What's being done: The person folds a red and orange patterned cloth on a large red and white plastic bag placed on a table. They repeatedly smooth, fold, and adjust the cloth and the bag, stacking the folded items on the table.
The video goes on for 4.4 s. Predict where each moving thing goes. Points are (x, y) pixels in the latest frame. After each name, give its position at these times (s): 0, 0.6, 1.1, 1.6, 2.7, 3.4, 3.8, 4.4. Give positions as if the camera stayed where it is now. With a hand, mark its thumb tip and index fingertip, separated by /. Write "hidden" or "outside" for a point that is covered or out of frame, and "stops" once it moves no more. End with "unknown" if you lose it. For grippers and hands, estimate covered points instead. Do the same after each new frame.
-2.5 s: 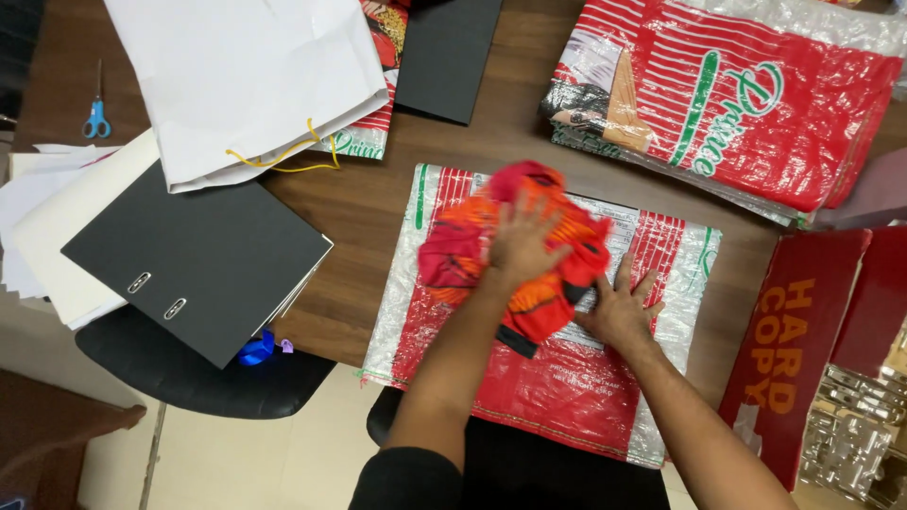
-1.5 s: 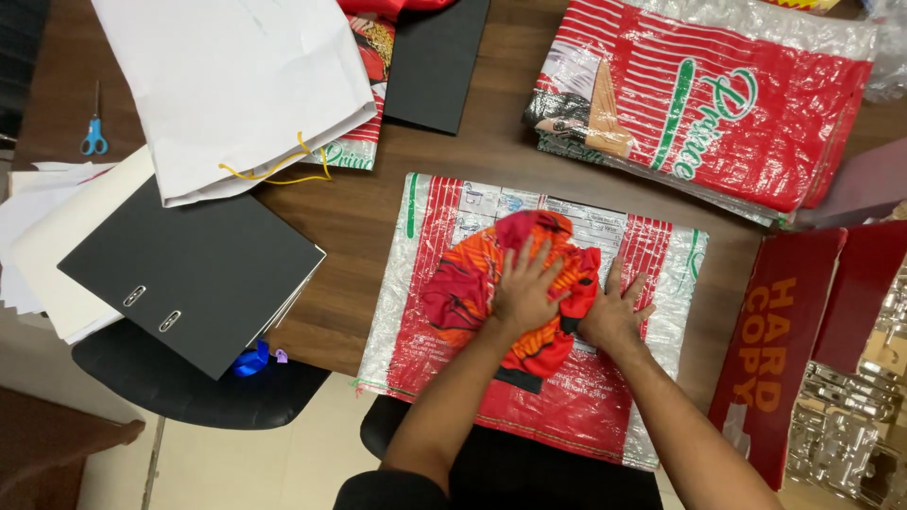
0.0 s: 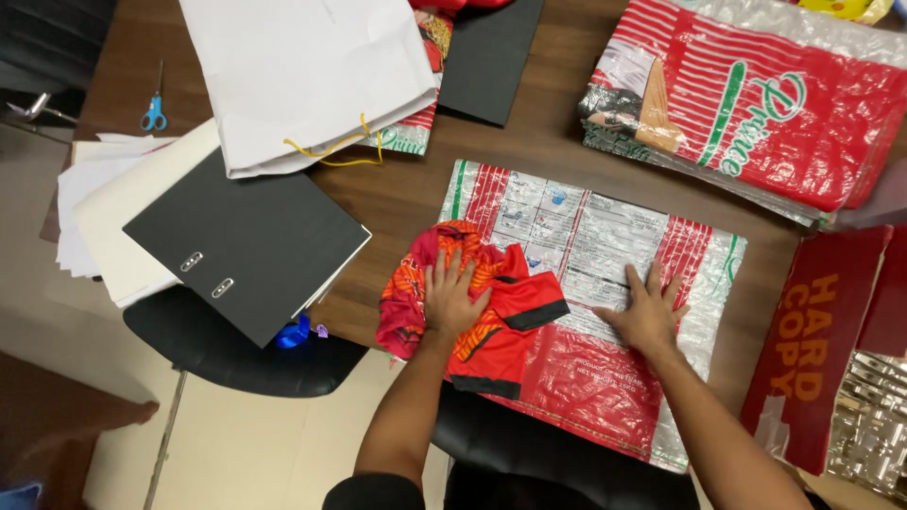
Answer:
red and orange patterned cloth: (465, 306) (487, 352) (409, 324) (449, 361) (522, 346) (570, 319) (543, 258) (640, 271)
left hand: (493, 294)/(477, 262) (532, 372)/(534, 335) (435, 330)/(426, 297) (479, 388)/(490, 353) (560, 353)/(558, 315) (628, 325)/(629, 282) (580, 235)/(552, 192) (705, 292)/(702, 245)
right hand: (595, 316)/(628, 267) (549, 401)/(569, 354) (504, 393)/(530, 339) (530, 396)/(550, 344) (601, 362)/(630, 331) (614, 385)/(625, 360) (609, 374)/(621, 332) (611, 368)/(632, 353)

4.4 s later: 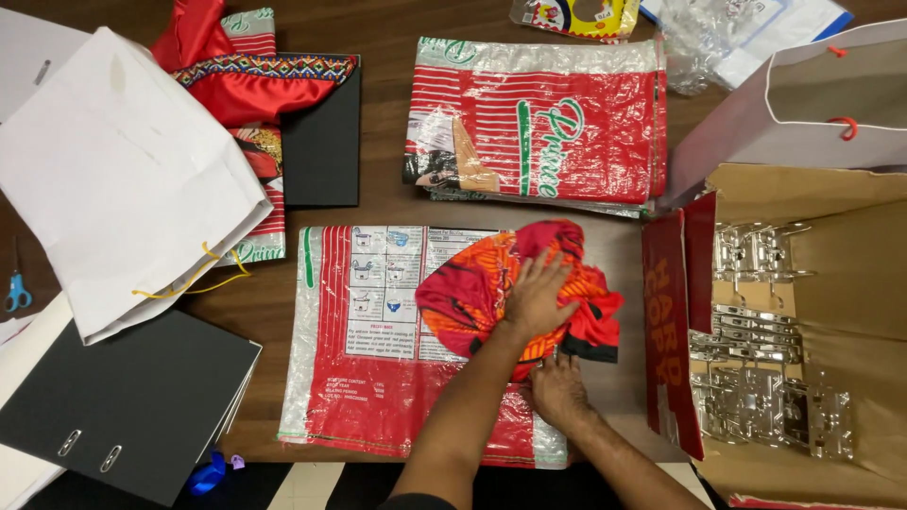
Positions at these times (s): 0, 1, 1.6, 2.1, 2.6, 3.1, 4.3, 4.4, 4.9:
red and orange patterned cloth: (517, 297) (479, 346) (460, 416) (388, 423) (415, 466) (335, 448) (327, 444) (329, 447) (286, 432)
red and white plastic rice sack: (428, 343) (428, 343) (428, 343) (428, 343) (428, 343) (424, 357) (420, 445) (418, 469) outside
left hand: (573, 299)/(558, 259) (514, 343)/(508, 309) (507, 420)/(494, 383) (411, 414)/(392, 388) (445, 474)/(445, 445) (330, 430)/(312, 412) (304, 402)/(322, 390) (306, 399)/(332, 386) (426, 399)/(454, 392)
right hand: (524, 394)/(540, 373) (524, 389)/(535, 371) (535, 381)/(521, 343) (528, 393)/(519, 342) (522, 391)/(538, 338) (541, 415)/(574, 410) outside/(542, 489) outside/(550, 509) outside

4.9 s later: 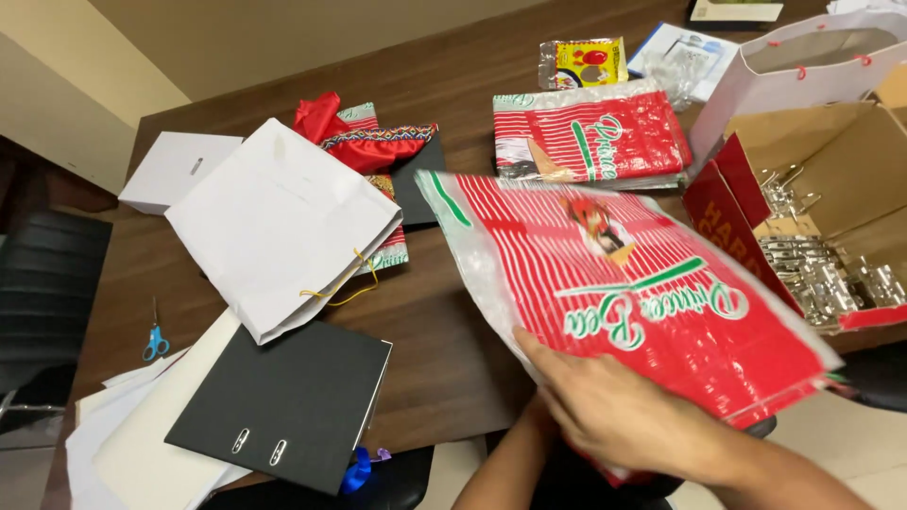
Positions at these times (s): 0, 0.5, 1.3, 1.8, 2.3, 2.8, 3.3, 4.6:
red and orange patterned cloth: (437, 372) (396, 369) (373, 328) stops
red and white plastic rice sack: (624, 295) (600, 338) (601, 310) (597, 318) (585, 317) (573, 325) (569, 326) (548, 212)
left hand: (536, 348)/(557, 341) (359, 361)/(367, 354) (476, 353)/(488, 329) (474, 366)/(489, 346) (475, 402)/(491, 387) (470, 402)/(473, 394) (434, 342)/(439, 334) (357, 291)/(349, 292)
right hand: (553, 387)/(527, 323) (511, 410)/(501, 387) (544, 405)/(531, 378) (538, 399)/(525, 387) (568, 392)/(565, 369) (636, 346)/(636, 326) (776, 305)/(753, 284) (691, 204)/(672, 205)

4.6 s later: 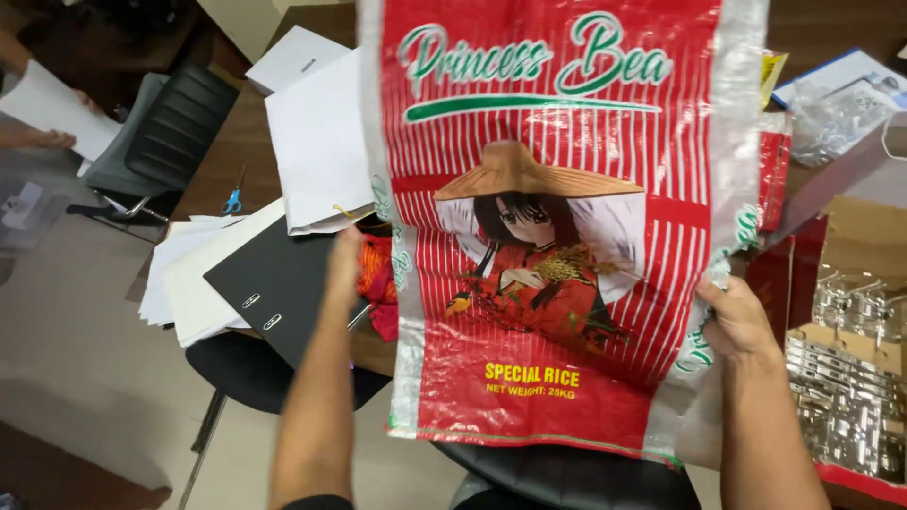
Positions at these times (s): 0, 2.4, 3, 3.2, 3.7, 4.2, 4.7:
red and white plastic rice sack: (553, 227) (599, 255) (556, 321) (560, 326) (565, 324) (569, 335) (565, 337)
left hand: (348, 227)/(353, 227) (314, 248)/(319, 228) (418, 342)/(416, 320) (419, 335)/(402, 303) (416, 317)/(407, 306) (427, 317)/(409, 331) (406, 307)/(418, 316)
right hand: (702, 279)/(685, 272) (817, 375)/(799, 368) (619, 400)/(659, 390) (646, 424)/(676, 429) (658, 424)/(669, 405) (673, 438)/(673, 445) (658, 444)/(666, 432)

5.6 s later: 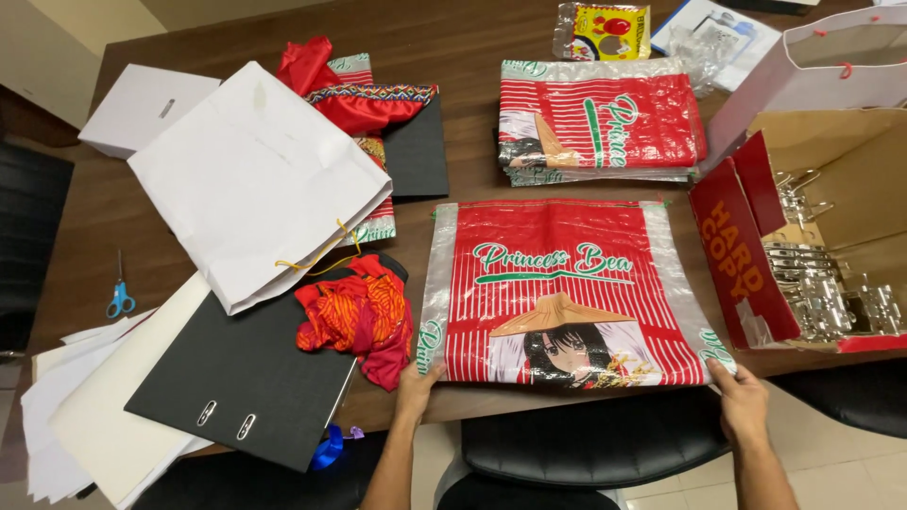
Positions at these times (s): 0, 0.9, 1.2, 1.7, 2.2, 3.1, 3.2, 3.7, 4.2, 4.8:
left hand: (443, 363)/(445, 360) (441, 358)/(436, 365) (440, 358)/(433, 364) (457, 356)/(436, 342) (597, 393)/(586, 356) (481, 365)/(467, 338) (481, 365)/(467, 338) (481, 377)/(466, 344) (435, 335)/(428, 330) (349, 300)/(351, 289)
right hand: (714, 359)/(709, 361) (632, 356)/(647, 332) (568, 366)/(580, 335) (571, 363)/(584, 330) (585, 354)/(590, 319) (631, 343)/(644, 306) (629, 342)/(644, 305) (628, 358)/(641, 316) (576, 391)/(562, 336) (562, 402)/(555, 334)

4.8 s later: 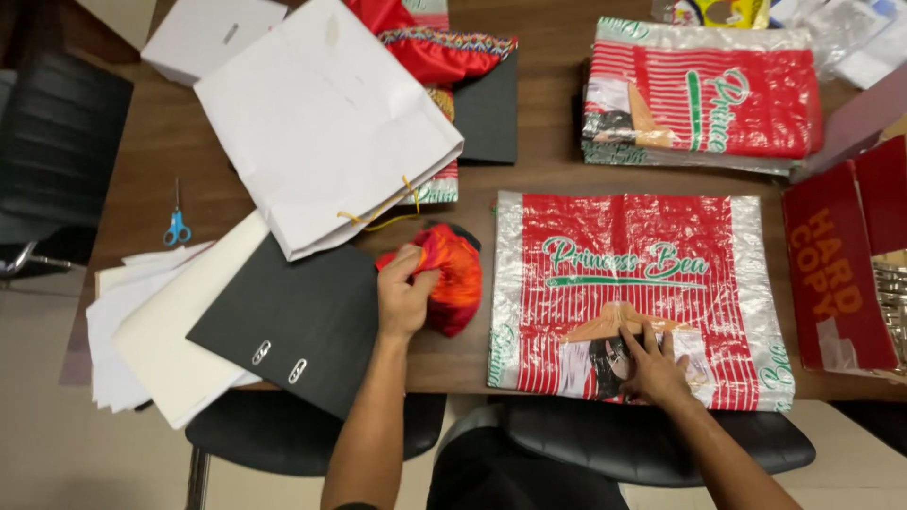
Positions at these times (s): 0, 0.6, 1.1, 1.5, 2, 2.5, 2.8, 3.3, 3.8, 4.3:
red and orange patterned cloth: (441, 276) (538, 321) (508, 292) (583, 311) (568, 321) (573, 326) (577, 325) (555, 256) (577, 245) (529, 244)
left hand: (436, 274)/(437, 262) (556, 339)/(569, 298) (511, 286)/(500, 276) (630, 305)/(595, 296) (622, 347)/(602, 316) (627, 352)/(606, 320) (631, 317)/(595, 280) (600, 254)/(583, 219) (619, 244)/(620, 211) (556, 234)/(543, 199)
right hand: (621, 392)/(622, 323) (613, 386)/(632, 330) (622, 391)/(636, 319) (624, 387)/(632, 317) (643, 360)/(648, 337) (636, 297)/(638, 259) (633, 299)/(631, 245) (635, 299)/(628, 248) (646, 297)/(636, 272) (634, 303)/(628, 248)

